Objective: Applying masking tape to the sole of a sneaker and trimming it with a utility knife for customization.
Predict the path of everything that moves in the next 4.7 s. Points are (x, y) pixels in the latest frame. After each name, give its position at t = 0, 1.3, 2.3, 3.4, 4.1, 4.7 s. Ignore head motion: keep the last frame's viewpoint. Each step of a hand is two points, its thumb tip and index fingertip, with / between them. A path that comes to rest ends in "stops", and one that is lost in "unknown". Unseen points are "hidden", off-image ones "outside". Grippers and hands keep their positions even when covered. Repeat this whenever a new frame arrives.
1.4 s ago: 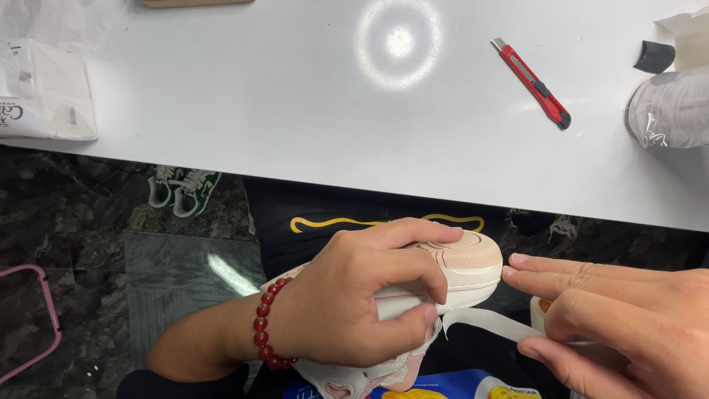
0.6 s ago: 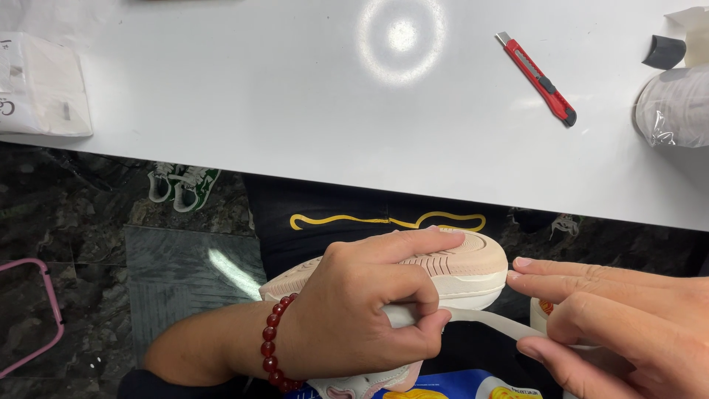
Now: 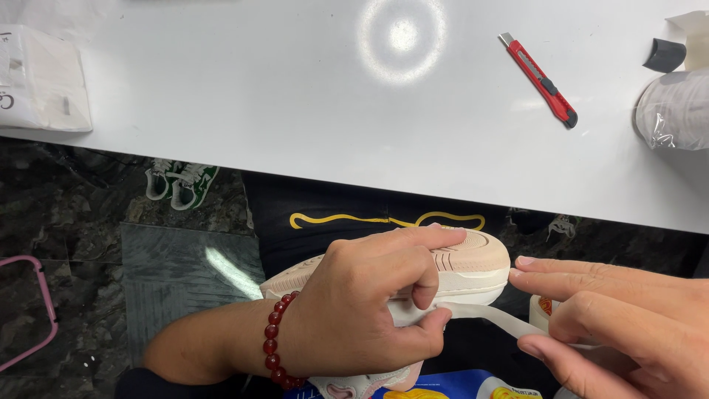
pink and white sneaker: (415, 297) (412, 300) (409, 313) (397, 307) (392, 299) (394, 300)
narrow masking tape roll: (559, 325) (576, 313) (562, 315) (524, 299) (510, 294) (499, 290)
left hand: (439, 319)/(407, 304) (444, 302)/(423, 281) (448, 302)/(423, 279) (427, 286)/(412, 264) (407, 260)/(392, 233) (429, 264)/(444, 221)
right hand: (531, 342)/(570, 344) (526, 318)/(566, 325) (514, 307)/(542, 319) (489, 283)/(505, 294) (476, 264)/(477, 276) (464, 267)/(471, 291)

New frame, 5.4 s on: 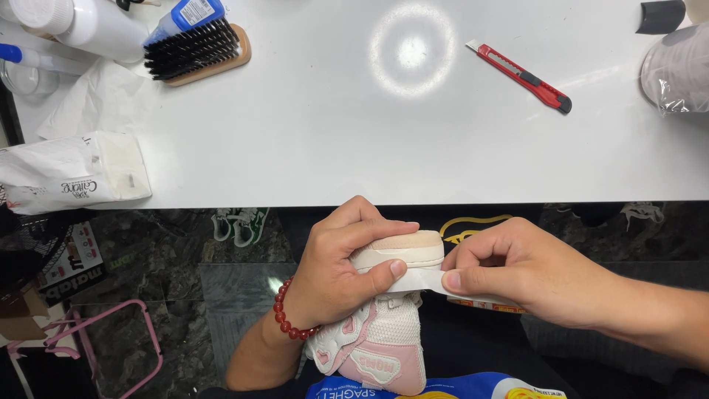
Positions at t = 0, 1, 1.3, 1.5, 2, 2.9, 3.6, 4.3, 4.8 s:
pink and white sneaker: (380, 308) (368, 317) (362, 322) (371, 333) (363, 308) (356, 267) (343, 270) (354, 276) (355, 265)
narrow masking tape roll: (490, 299) (483, 296) (486, 318) (480, 291) (468, 280) (451, 266) (429, 282) (492, 269) (484, 250)
left hand: (403, 268)/(411, 228) (379, 270)/(389, 232) (351, 292)/(367, 235) (344, 312)/(361, 252) (337, 296)/(345, 243) (333, 254)/(347, 204) (334, 259)/(335, 212) (335, 220)/(368, 153) (329, 174)/(362, 135)
right hand: (449, 279)/(462, 303) (429, 281)/(438, 294) (430, 305)/(447, 311) (410, 321)/(451, 318) (396, 285)/(437, 299) (387, 234)/(408, 247) (374, 246)/(388, 262) (409, 210)/(423, 230) (406, 194)/(403, 221)

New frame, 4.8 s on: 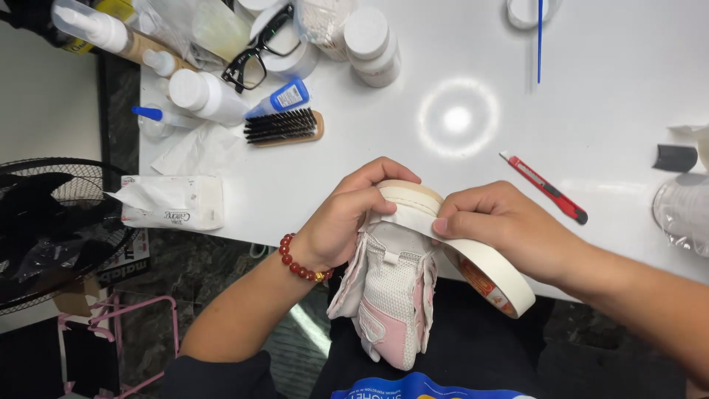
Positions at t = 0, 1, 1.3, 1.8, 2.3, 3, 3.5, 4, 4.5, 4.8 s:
pink and white sneaker: (393, 272) (439, 160) (435, 144) (456, 151) (483, 139) (481, 143) (473, 146) (476, 146) (468, 134) (462, 138)
narrow masking tape roll: (490, 275) (542, 170) (524, 180) (541, 219) (544, 227) (528, 229) (530, 224) (510, 230) (466, 188) (464, 200)
left hand: (387, 203)/(413, 181) (435, 81)/(454, 72) (427, 82)/(453, 72) (452, 104)/(475, 101) (487, 107)/(492, 99) (471, 100)/(483, 96) (484, 125)/(472, 92) (473, 131)/(469, 86) (456, 126)/(453, 76) (445, 120)/(442, 75)
right hand: (439, 225)/(433, 247) (490, 111)/(487, 140) (482, 120)/(485, 149) (501, 165)/(497, 194) (512, 183)/(517, 210) (496, 169)/(499, 202) (484, 163)/(500, 198) (485, 172)/(480, 201) (474, 221)/(480, 201) (475, 229)/(477, 222)

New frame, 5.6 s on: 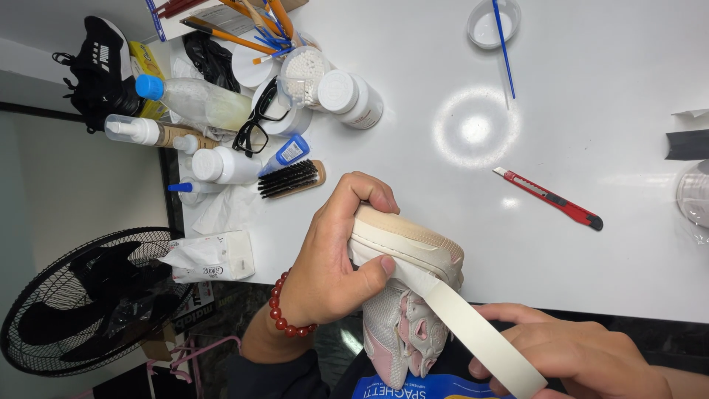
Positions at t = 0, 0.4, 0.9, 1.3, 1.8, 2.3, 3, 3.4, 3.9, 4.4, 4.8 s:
pink and white sneaker: (404, 290) (406, 291) (394, 285) (389, 278) (385, 257) (388, 239) (376, 253) (377, 265) (383, 267) (384, 261) (384, 257)
narrow masking tape roll: (504, 360) (480, 345) (446, 335) (429, 331) (413, 310) (407, 289) (446, 317) (451, 308) (459, 324) (449, 330) (438, 332)
left hand: (386, 264)/(385, 208) (387, 266)/(396, 204) (376, 251)/(380, 200) (375, 244)/(383, 188) (372, 225)/(382, 179) (383, 197)/(392, 158) (376, 203)/(387, 163) (387, 235)/(385, 174) (395, 246)/(399, 183) (397, 248)/(396, 183) (395, 248)/(393, 181)
right hand: (528, 386)/(502, 366) (504, 380)/(488, 363) (474, 384)/(466, 369) (443, 393)/(451, 372) (427, 376)/(426, 351) (413, 354)/(416, 330) (460, 336)/(460, 263) (459, 281)/(429, 238) (423, 304)/(416, 267) (424, 306)/(422, 265) (424, 297)/(414, 264)

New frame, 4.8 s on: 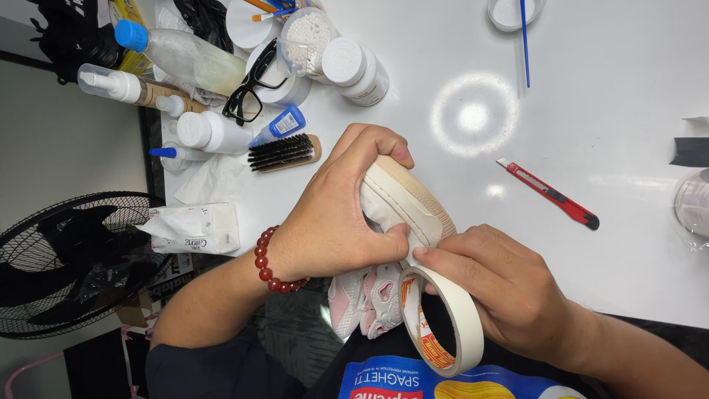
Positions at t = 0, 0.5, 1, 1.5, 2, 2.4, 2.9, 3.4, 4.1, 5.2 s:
pink and white sneaker: (390, 242) (390, 243) (390, 242) (387, 241) (384, 236) (385, 237) (384, 231) (388, 236) (389, 232) (390, 227)
narrow masking tape roll: (441, 320) (436, 320) (438, 322) (448, 317) (438, 310) (443, 316) (447, 307) (437, 306) (440, 312) (431, 303)
left hand: (402, 233)/(405, 163) (406, 237)/(406, 165) (411, 246)/(407, 166) (416, 246)/(405, 161) (410, 241)/(403, 155) (412, 243)/(404, 158) (408, 231)/(402, 151) (411, 239)/(404, 148) (402, 234)/(402, 147) (405, 233)/(396, 133)
right hand: (427, 285)/(421, 250) (424, 291)/(416, 246) (429, 299)/(424, 251) (433, 289)/(431, 249) (446, 286)/(420, 245) (432, 285)/(424, 251) (438, 279)/(417, 243) (424, 278)/(416, 243) (424, 278)/(422, 251) (425, 267)/(420, 242)

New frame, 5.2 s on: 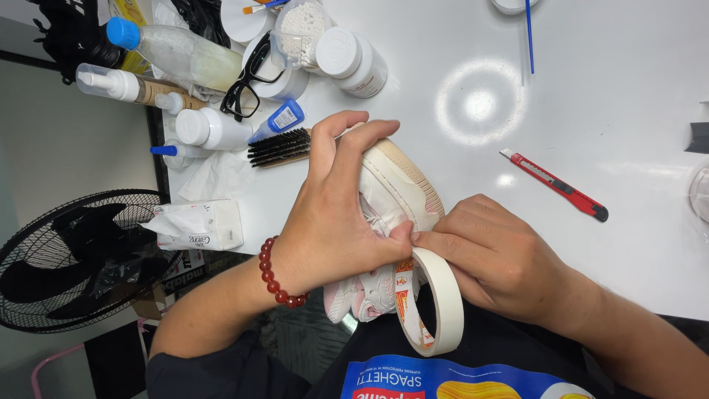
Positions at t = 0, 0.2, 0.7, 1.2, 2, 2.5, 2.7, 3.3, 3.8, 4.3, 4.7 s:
pink and white sneaker: (385, 224) (384, 223) (375, 218) (372, 222) (371, 212) (373, 208) (374, 208) (375, 205) (370, 205) stops
narrow masking tape roll: (429, 301) (425, 302) (418, 297) (415, 294) (428, 289) (427, 293) (426, 297) (414, 293) (411, 292) (402, 293) (395, 295)
left hand: (402, 230)/(389, 125) (400, 232)/(381, 122) (391, 216)/(377, 123) (384, 210)/(366, 117) (385, 217)/(360, 108) (385, 210)/(359, 104) (387, 209)/(359, 104) (388, 220)/(358, 111) (374, 209)/(353, 109) (377, 206)/(358, 107) (378, 211)/(349, 98)
right hand: (423, 264)/(417, 239) (422, 265)/(415, 241) (407, 270)/(403, 238) (412, 255)/(403, 236) (410, 284)/(410, 247) (405, 283)/(405, 249) (406, 282)/(403, 245) (403, 281)/(403, 245) (407, 278)/(400, 249) (400, 282)/(389, 246) (387, 291)/(376, 257)

